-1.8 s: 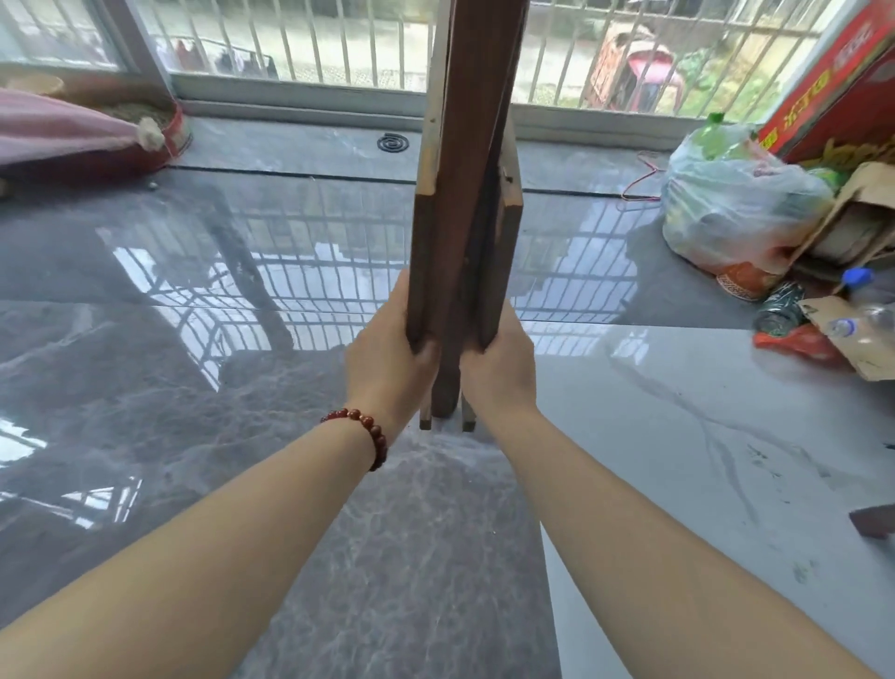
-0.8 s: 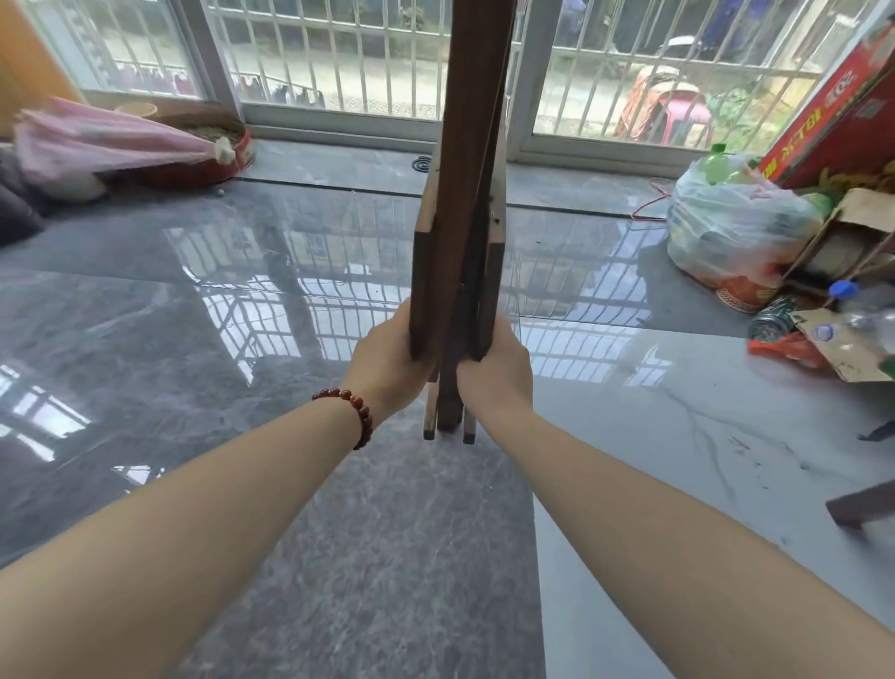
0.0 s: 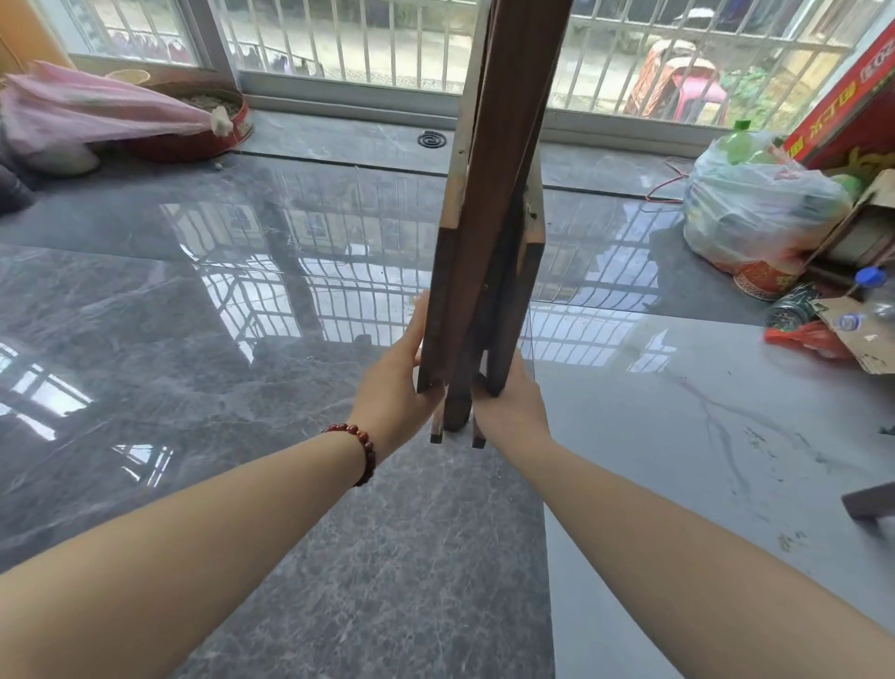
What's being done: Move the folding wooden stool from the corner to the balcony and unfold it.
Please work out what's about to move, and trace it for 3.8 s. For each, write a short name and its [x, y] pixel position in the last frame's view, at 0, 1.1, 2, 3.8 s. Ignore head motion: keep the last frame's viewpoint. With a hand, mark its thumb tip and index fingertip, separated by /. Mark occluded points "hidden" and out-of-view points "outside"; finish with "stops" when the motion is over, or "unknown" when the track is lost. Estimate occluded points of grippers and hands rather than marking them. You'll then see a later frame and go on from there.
left hand: [442, 374]/[436, 303] [439, 394]/[448, 347] [440, 404]/[430, 361] [441, 470]/[440, 471]
right hand: [470, 369]/[475, 344] [469, 400]/[468, 401] [466, 423]/[467, 421] [471, 450]/[461, 453]

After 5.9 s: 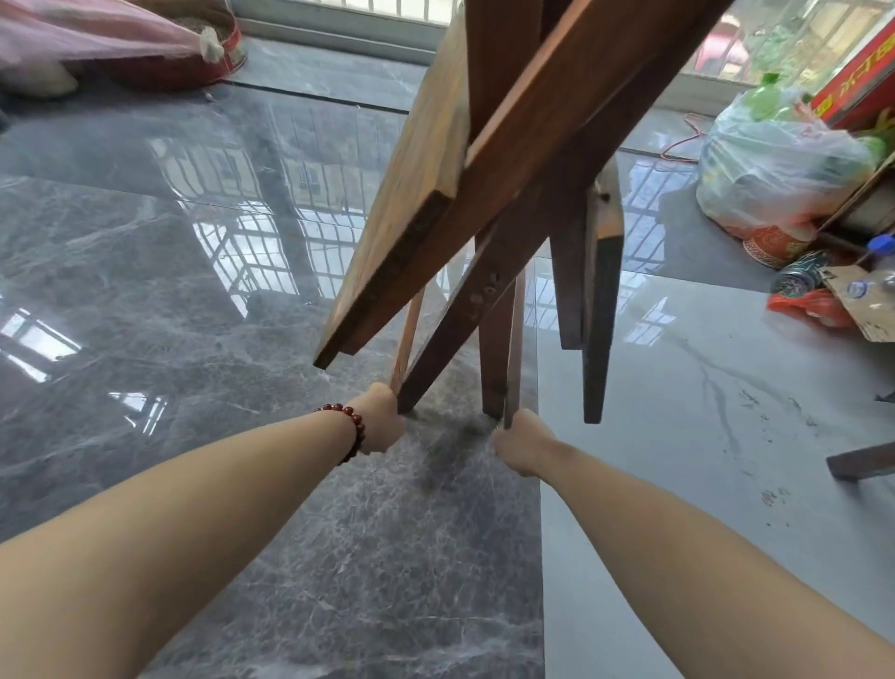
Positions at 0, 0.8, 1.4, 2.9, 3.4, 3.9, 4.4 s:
folding wooden stool: [496, 224] [497, 230] [524, 236] [498, 225] [499, 214] stops
left hand: [394, 417]/[389, 423] [399, 400]/[404, 407] [421, 433]/[421, 435] [416, 426]/[400, 406] [441, 413]/[409, 371] [473, 376]/[454, 350] [454, 361]/[459, 300]
right hand: [498, 437]/[500, 444] [478, 420]/[480, 422] [488, 443]/[490, 453] [476, 422]/[511, 414] [457, 403]/[512, 385] [469, 380]/[478, 358] [463, 366]/[469, 314]

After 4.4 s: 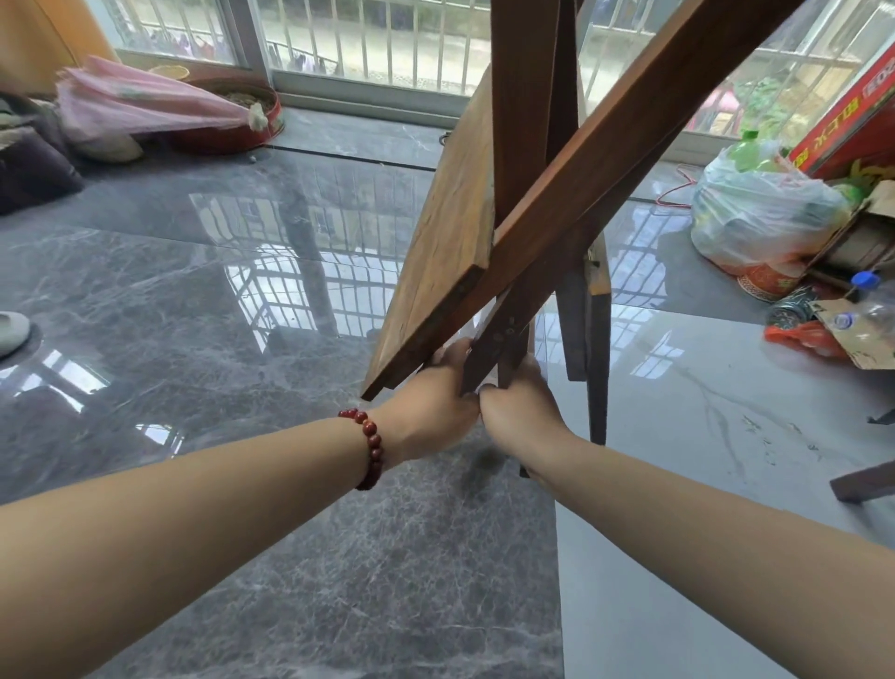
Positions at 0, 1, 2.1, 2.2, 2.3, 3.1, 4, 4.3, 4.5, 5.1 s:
folding wooden stool: [520, 259] [516, 267] [535, 248] [535, 248] [532, 246] [550, 239] [580, 230] [593, 221] [592, 219] [579, 188]
left hand: [481, 380]/[484, 330] [503, 382]/[505, 379] [456, 274]/[500, 308] [457, 271]/[490, 305] [457, 266]/[480, 306] [480, 243]/[488, 267] [496, 224]/[499, 259] [492, 220]/[490, 248] [490, 215]/[490, 240] [479, 167]/[481, 192]
right hand: [488, 385]/[492, 342] [501, 364]/[504, 313] [624, 279]/[542, 313] [617, 275]/[544, 310] [626, 267]/[545, 302] [673, 236]/[635, 247] [723, 223]/[705, 215] [766, 201]/[761, 199] [764, 204]/[766, 210] [775, 189]/[765, 183]

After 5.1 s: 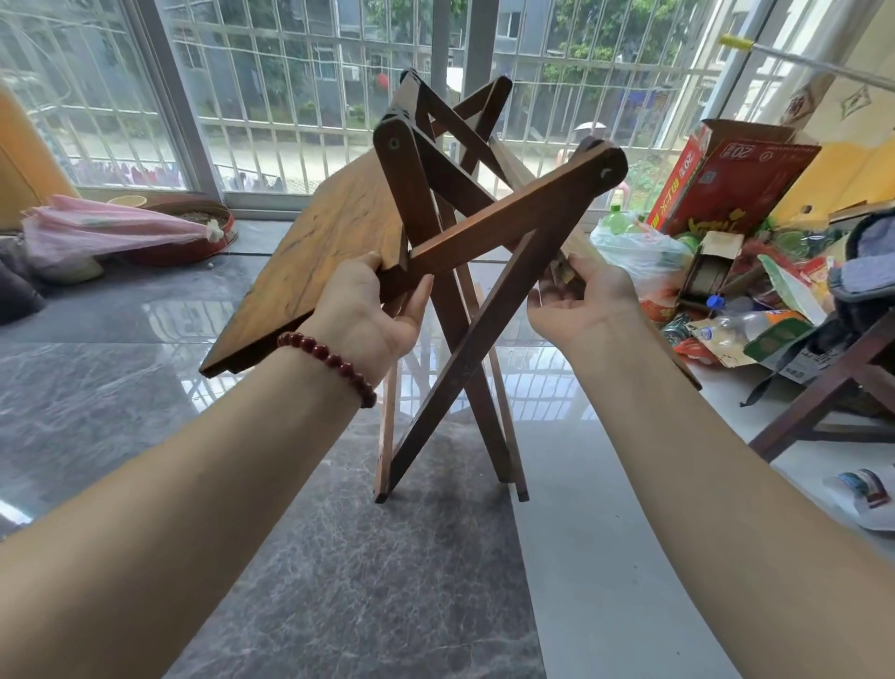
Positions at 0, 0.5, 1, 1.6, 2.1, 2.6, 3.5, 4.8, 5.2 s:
folding wooden stool: [454, 259] [459, 269] [461, 238] [454, 255] [454, 245] [451, 231] [453, 197] hidden hidden
left hand: [394, 253]/[399, 268] [394, 272]/[405, 281] [372, 253]/[382, 258] [374, 289]/[378, 290] [375, 260]/[378, 274] [348, 237]/[349, 243] [346, 240]/[343, 245] unknown
right hand: [559, 248]/[551, 246] [563, 253]/[556, 251] [571, 232]/[566, 228] [568, 253]/[557, 246] [583, 232]/[578, 229] [641, 141]/[607, 224] [600, 173]/[603, 214] unknown

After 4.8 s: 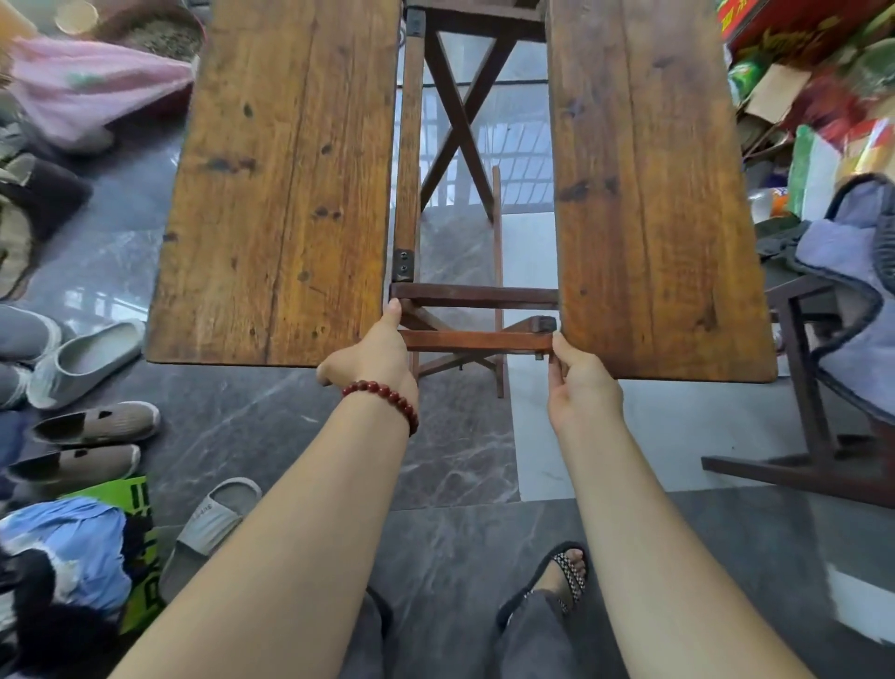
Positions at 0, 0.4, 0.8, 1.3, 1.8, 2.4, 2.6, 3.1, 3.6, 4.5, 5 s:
folding wooden stool: hidden hidden [468, 187] [476, 193] [470, 200] [455, 208] [457, 208] [456, 203] [455, 211] [449, 213] [445, 203]

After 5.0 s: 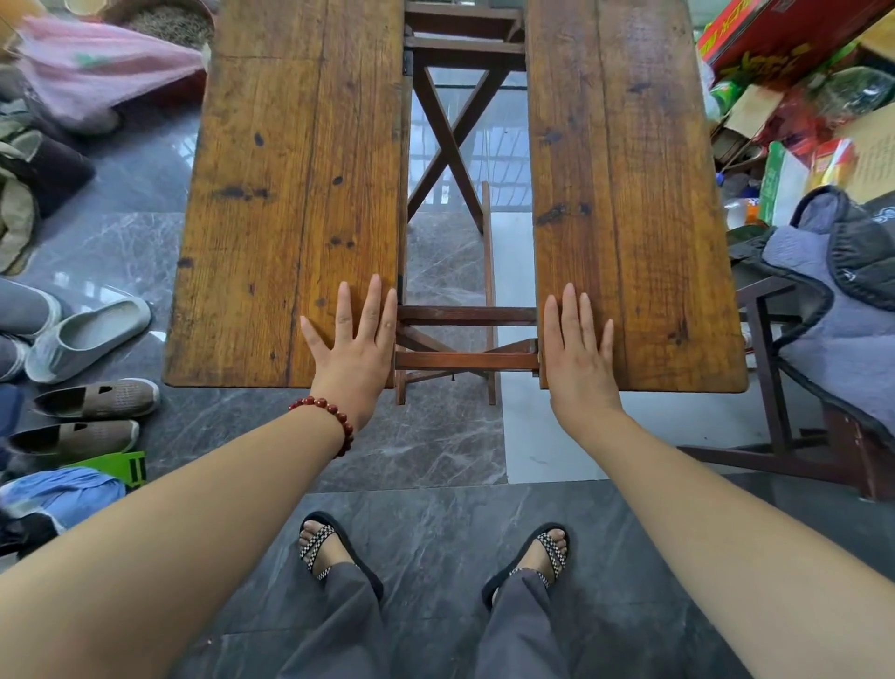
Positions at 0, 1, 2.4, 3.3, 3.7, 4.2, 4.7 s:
folding wooden stool: [459, 189] [472, 211] [459, 243] [465, 190] [464, 200] [460, 221] [465, 202]
left hand: [352, 367]/[384, 287] [369, 382]/[414, 302] [410, 396]/[448, 333] [403, 360]/[453, 287] [403, 364]/[452, 288] [419, 378]/[452, 300] [445, 381]/[460, 298]
right hand: [568, 368]/[561, 292] [540, 396]/[525, 313] [499, 400]/[485, 335] [504, 359]/[484, 287] [503, 357]/[480, 291] [501, 361]/[481, 303] [499, 378]/[477, 315]

